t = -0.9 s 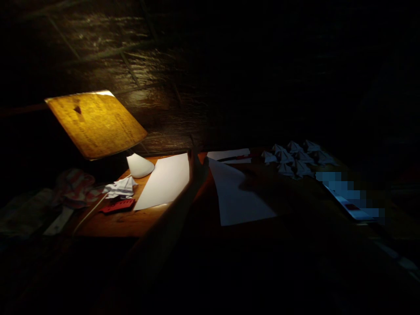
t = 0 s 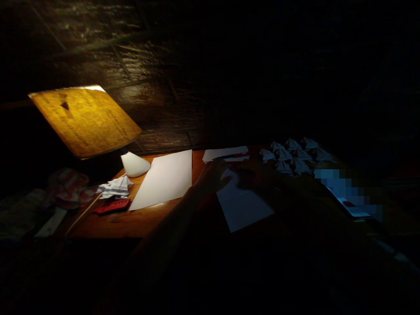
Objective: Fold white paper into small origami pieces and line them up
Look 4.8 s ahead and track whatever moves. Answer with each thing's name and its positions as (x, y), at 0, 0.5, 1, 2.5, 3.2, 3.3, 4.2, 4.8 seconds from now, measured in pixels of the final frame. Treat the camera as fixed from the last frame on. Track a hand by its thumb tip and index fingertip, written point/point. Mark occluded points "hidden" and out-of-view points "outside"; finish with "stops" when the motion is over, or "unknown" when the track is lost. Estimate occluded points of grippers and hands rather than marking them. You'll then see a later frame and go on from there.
left hand: (231, 178)/(234, 168) (224, 181)/(222, 163) (220, 180)/(219, 166) (220, 188)/(220, 176) (221, 188)/(217, 175) (221, 188)/(216, 175) (221, 186)/(214, 169) (219, 185)/(213, 171)

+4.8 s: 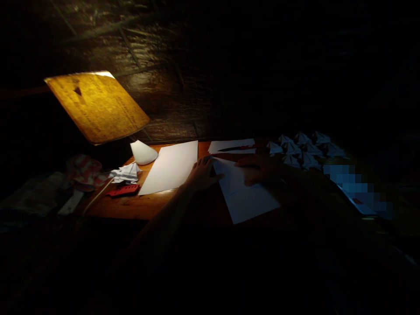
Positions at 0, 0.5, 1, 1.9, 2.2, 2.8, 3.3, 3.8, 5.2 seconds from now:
left hand: (223, 176)/(218, 162) (223, 176)/(217, 162) (224, 176)/(217, 161) (231, 193)/(234, 170) stops
right hand: (246, 186)/(235, 167) (246, 186)/(235, 166) (246, 186)/(235, 166) (246, 187)/(235, 167) (246, 186)/(235, 167) (246, 187)/(235, 167) (252, 176)/(239, 167) (268, 175)/(256, 163) (272, 175)/(261, 156)

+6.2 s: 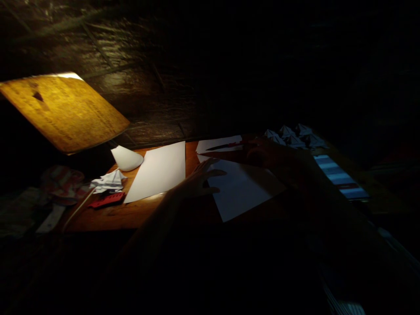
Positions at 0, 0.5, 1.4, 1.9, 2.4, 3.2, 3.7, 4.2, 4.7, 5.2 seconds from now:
white paper sheet: (240, 186) (237, 186) (234, 185) (231, 182) (231, 178) (233, 180) (234, 184) (230, 176) (234, 174) (234, 174)
left hand: (219, 191)/(225, 174) (219, 192)/(225, 180) (220, 190)/(229, 185) (221, 217)/(232, 188) (221, 195)/(230, 188) (212, 195)/(224, 180) (217, 199)/(223, 187) (217, 190)/(220, 179) (216, 188)/(212, 191) (216, 184)/(214, 186)
right hand: (259, 167)/(246, 158) (253, 182)/(241, 182) (249, 203)/(237, 185) unknown

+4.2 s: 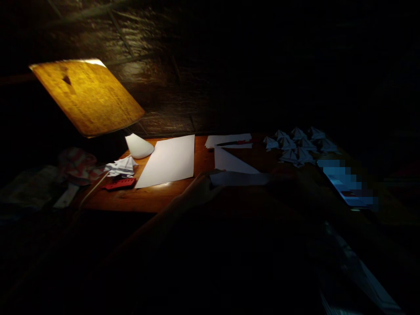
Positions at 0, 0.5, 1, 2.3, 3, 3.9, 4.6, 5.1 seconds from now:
left hand: (223, 185)/(227, 174) (223, 182)/(218, 185) (223, 179)/(220, 181) (226, 180)/(246, 177) (226, 187)/(248, 186) (260, 223)/(249, 181) (254, 219)/(241, 186) (241, 209)/(231, 186)
right hand: (271, 184)/(270, 183) (271, 178)/(272, 179) (267, 176)/(272, 180) (263, 175)/(273, 171) (260, 193)/(249, 185) (254, 194)/(244, 183) (268, 193)/(255, 184) (279, 189)/(270, 183)

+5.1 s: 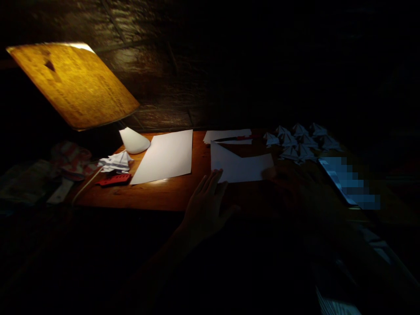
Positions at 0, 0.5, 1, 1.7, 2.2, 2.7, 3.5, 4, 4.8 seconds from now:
white paper sheet: (239, 167) (237, 168) (239, 169) (242, 181) (228, 172) (245, 173) (252, 192) (242, 182) (236, 178)
left hand: (239, 207)/(229, 183) (229, 200)/(222, 185) (223, 199)/(215, 185) (200, 185)/(213, 163) (204, 148)/(201, 148) (215, 170)/(207, 164) (256, 193)/(246, 166) (242, 175)/(238, 153) (234, 168)/(238, 154)
right hand: (279, 186)/(270, 181) (279, 184)/(271, 177) (279, 181)/(276, 178) (282, 171)/(280, 177) (296, 148)/(279, 150) (275, 163)/(275, 159) (276, 168)/(255, 162) (237, 168)/(238, 155) (231, 169)/(235, 153)

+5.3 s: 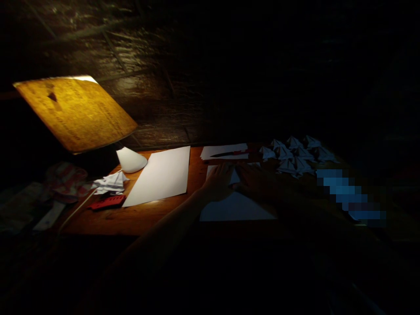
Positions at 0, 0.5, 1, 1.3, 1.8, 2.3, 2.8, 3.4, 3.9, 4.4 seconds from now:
right hand: (233, 186)/(234, 169) (233, 185)/(235, 167) (231, 187)/(231, 168) (231, 187)/(231, 168) (231, 187)/(232, 167) (231, 187)/(232, 167) (233, 184)/(235, 168) (237, 174)/(246, 166) (239, 176)/(249, 168) (240, 179)/(234, 172)

